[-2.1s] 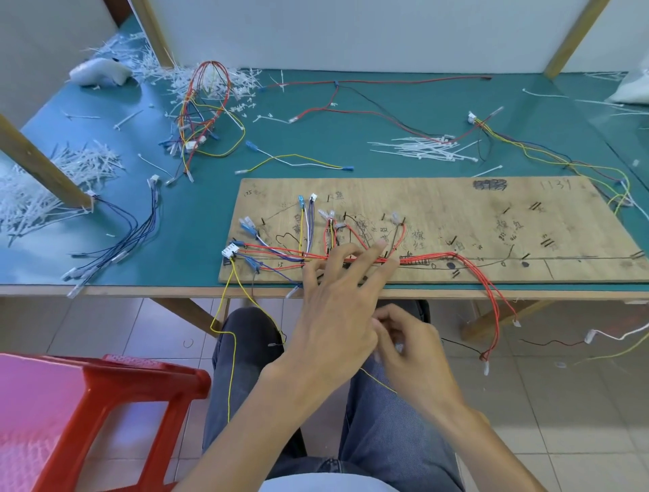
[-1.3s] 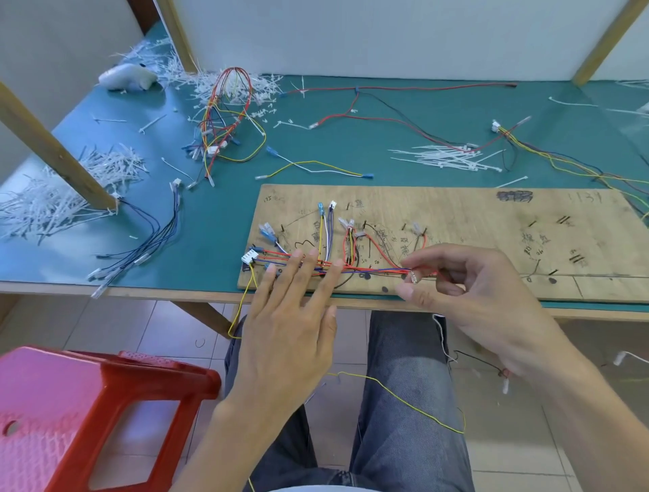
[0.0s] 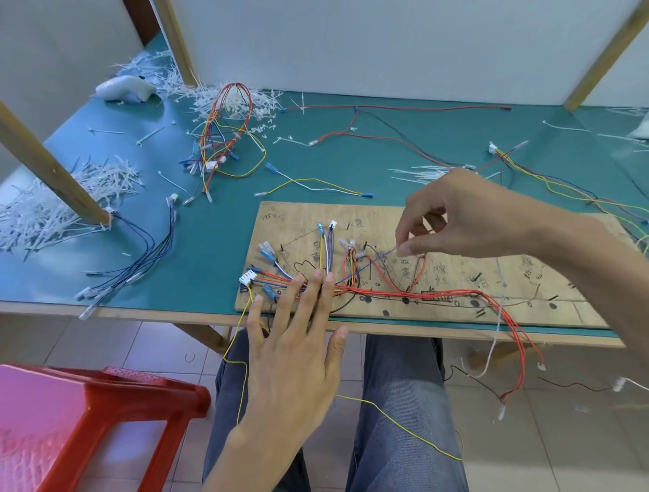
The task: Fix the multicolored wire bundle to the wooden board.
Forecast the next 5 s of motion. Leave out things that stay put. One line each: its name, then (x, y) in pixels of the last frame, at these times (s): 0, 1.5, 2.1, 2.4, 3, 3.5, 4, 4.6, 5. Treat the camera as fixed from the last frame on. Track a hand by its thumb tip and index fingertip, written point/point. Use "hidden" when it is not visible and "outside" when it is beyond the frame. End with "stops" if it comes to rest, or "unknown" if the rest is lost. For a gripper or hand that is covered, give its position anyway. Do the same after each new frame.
multicolored wire bundle: (350, 289) (348, 289) (348, 289) (348, 289) (346, 289) (274, 280) (277, 280) (377, 279) (347, 290)
left hand: (336, 325)/(322, 277) (339, 326)/(323, 278) (339, 325)/(322, 279) (340, 325)/(323, 280) (338, 328)/(323, 280) (335, 330)/(323, 311) (333, 338)/(323, 308) (279, 262)/(281, 258) (282, 252)/(288, 253)
right hand: (396, 254)/(401, 249) (331, 225)/(347, 222) (325, 212)/(325, 210) (331, 216)/(327, 225) (309, 233)/(303, 240) (285, 250)/(287, 256) (280, 246)/(278, 250) (287, 251)/(285, 244) (341, 223)/(342, 223)

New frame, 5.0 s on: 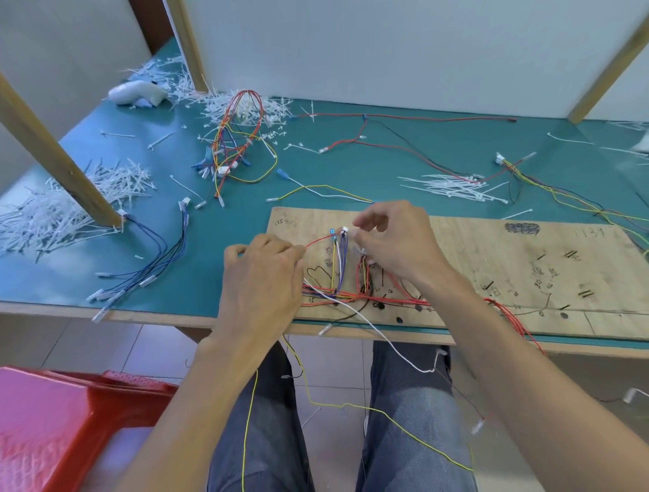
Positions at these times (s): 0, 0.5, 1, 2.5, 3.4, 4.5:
multicolored wire bundle: (360, 296) (361, 297) (341, 295) (366, 298) stops
left hand: (295, 257)/(301, 259) (297, 261)/(302, 258) (301, 262)/(300, 257) (341, 316)/(339, 288) (348, 334)/(337, 287) (478, 339)/(477, 303)
right hand: (354, 229)/(355, 229) (346, 231)/(347, 233) (339, 299)/(357, 301) (398, 335)/(401, 342) (502, 310)/(512, 319) (511, 282)/(498, 285)

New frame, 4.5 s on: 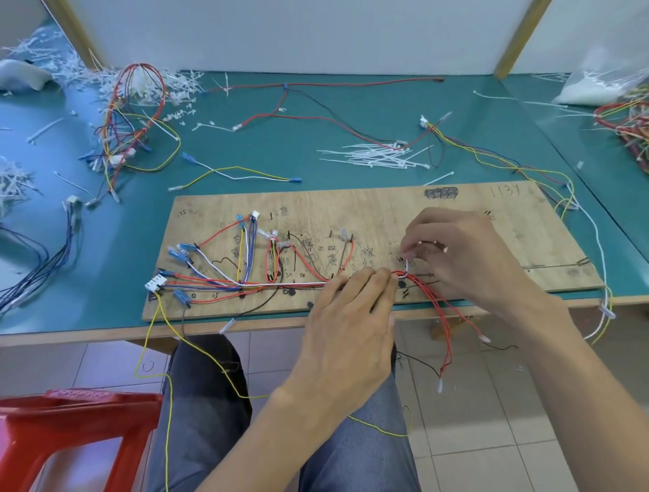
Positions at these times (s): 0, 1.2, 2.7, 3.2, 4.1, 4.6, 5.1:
multicolored wire bundle: (277, 284) (278, 284) (274, 284) (260, 280) (265, 288) (266, 289) (262, 293)
left hand: (389, 314)/(390, 276) (378, 322)/(386, 276) (379, 304)/(394, 263) (289, 319)/(303, 299) (155, 338)/(144, 339) (163, 327)/(170, 315) (166, 313)/(168, 309)
right hand: (424, 250)/(409, 255) (415, 256)/(400, 257) (428, 288)/(396, 242) (345, 317)/(336, 310) (235, 370)/(232, 384) (251, 365)/(244, 359) (326, 382)/(327, 383)

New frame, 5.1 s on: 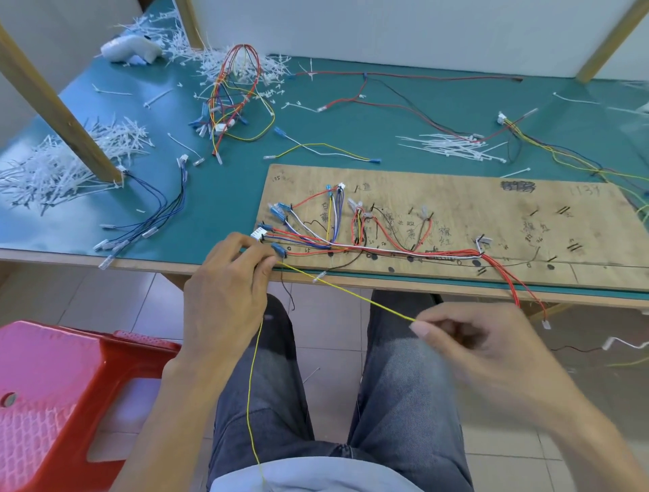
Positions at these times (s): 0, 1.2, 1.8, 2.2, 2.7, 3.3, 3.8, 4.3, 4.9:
multicolored wire bundle: (360, 248) (362, 247) (359, 249) (328, 244) (329, 245) (376, 252) (387, 253) (411, 253) (361, 246)
left hand: (272, 257)/(271, 255) (410, 295)/(411, 246) (395, 300)/(401, 252) (410, 230)/(400, 211) (406, 202)/(395, 214) (394, 211)/(387, 206) (397, 219)/(390, 221) (397, 220)/(395, 226) (400, 277)/(415, 249)
right hand: (418, 327)/(414, 331) (458, 232)/(454, 233) (411, 202)/(412, 199) (416, 201)/(417, 196) (415, 200)/(417, 196) (411, 211)/(409, 207) (425, 220)/(421, 206) (423, 287)/(425, 288) (436, 294)/(434, 294)

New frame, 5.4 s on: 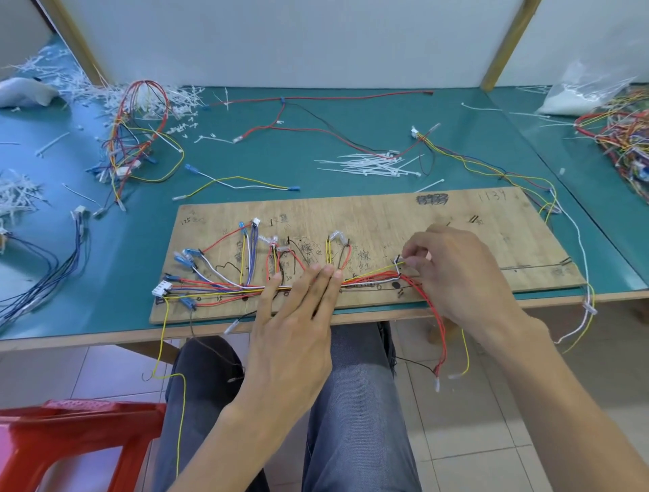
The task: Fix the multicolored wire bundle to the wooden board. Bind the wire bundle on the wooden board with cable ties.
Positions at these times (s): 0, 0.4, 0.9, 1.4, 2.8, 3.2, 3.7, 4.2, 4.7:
multicolored wire bundle: (282, 286) (286, 287) (288, 284) (286, 286) (267, 293) (259, 296) (270, 289) stops
white cable tie: (430, 186) (430, 186) (430, 186) (430, 187) (244, 474) (278, 413) (314, 348) (345, 293) (342, 282)
left hand: (316, 321)/(331, 270) (325, 319)/(330, 272) (325, 316)/(330, 276) (321, 327)/(328, 279) (171, 362)/(184, 382) (204, 336)/(214, 353) (262, 335)/(252, 296) (264, 334)/(256, 294) (270, 338)/(263, 298)
right hand: (411, 257)/(406, 262) (431, 330)/(421, 333) (436, 270)/(438, 278) (438, 182)/(451, 179) (185, 457)/(187, 457) (310, 356)/(305, 363) (330, 310)/(326, 307) (346, 308)/(344, 302) (347, 293)/(347, 283)

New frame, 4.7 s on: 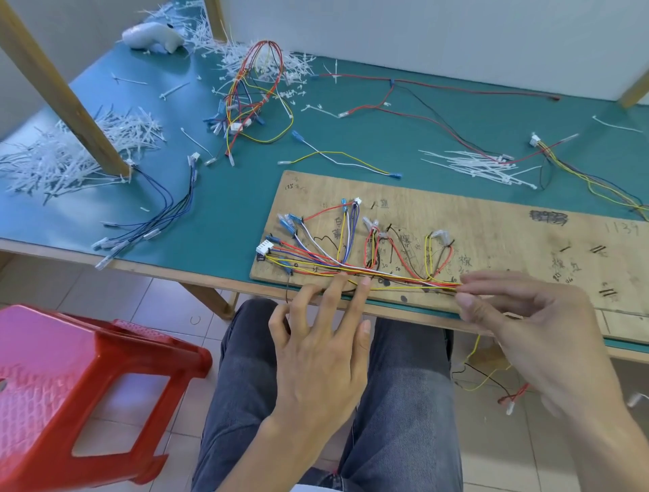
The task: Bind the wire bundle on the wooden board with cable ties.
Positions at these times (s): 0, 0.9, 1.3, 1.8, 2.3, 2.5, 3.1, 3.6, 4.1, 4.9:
multicolored wire bundle: (373, 273) (360, 270) (355, 270) (346, 268) (344, 268) (345, 269) (348, 270) (349, 270) (345, 269) (344, 269)
white cable tie: (451, 284) (375, 235) (348, 217) (347, 222) (353, 224) (348, 229) (354, 219) (359, 217) (361, 223) hidden
left hand: (358, 321)/(359, 280) (358, 311)/(361, 276) (355, 315)/(357, 285) (351, 324)/(354, 298) stops
right hand: (457, 298)/(463, 287) (356, 210)/(357, 204) (345, 226)/(348, 203) (340, 235)/(352, 202) (342, 235)/(359, 196) (338, 241)/(352, 202) (345, 227)/(352, 223) (347, 227)/(356, 224) (336, 237)/(342, 233) (339, 232)/(346, 242)

